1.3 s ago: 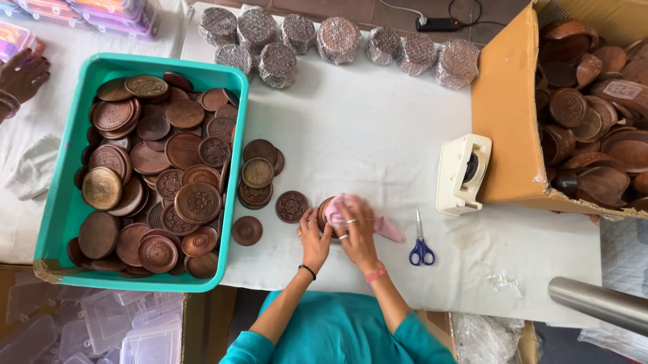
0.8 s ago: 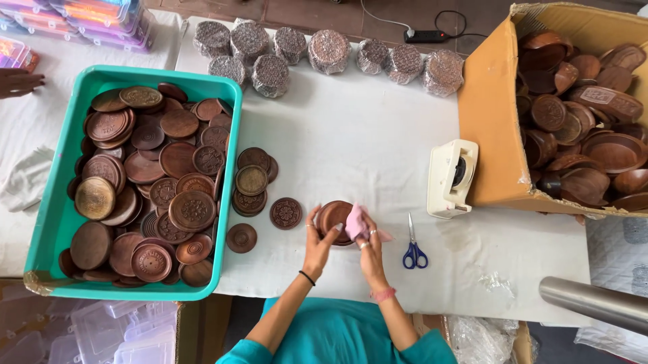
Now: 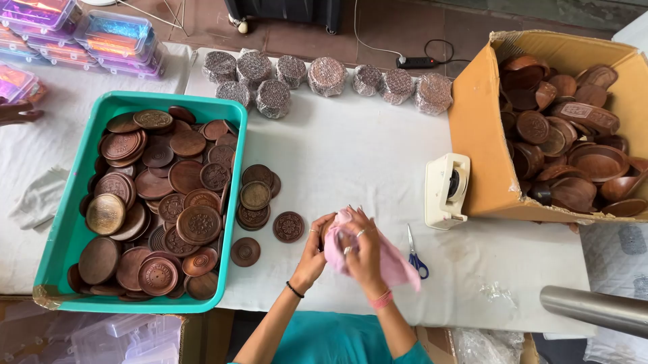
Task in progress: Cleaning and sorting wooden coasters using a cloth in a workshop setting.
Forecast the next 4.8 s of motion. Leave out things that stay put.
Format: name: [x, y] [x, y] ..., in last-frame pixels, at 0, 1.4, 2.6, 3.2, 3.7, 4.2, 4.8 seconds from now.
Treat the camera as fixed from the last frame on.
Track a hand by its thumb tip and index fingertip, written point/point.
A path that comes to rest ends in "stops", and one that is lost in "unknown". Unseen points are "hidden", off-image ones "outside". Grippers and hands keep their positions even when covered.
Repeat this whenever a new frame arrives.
stack of round wooden coasters: [335, 239] [350, 233] [336, 230] [348, 240] [339, 221] stops
pink cloth: [367, 249] [377, 235] [345, 246] [373, 238] [390, 249] [385, 242] [379, 240]
left hand: [340, 247]/[334, 217] [342, 230]/[337, 216] [330, 230]/[327, 220] [336, 231]/[336, 226] [338, 216]/[317, 210] [333, 229]/[318, 212] [302, 237]/[301, 216]
right hand: [357, 233]/[349, 220] [378, 222]/[373, 210] [351, 230]/[349, 215] [367, 228]/[357, 224] [384, 241]/[385, 231] [346, 228]/[357, 209] [363, 234]/[379, 222]

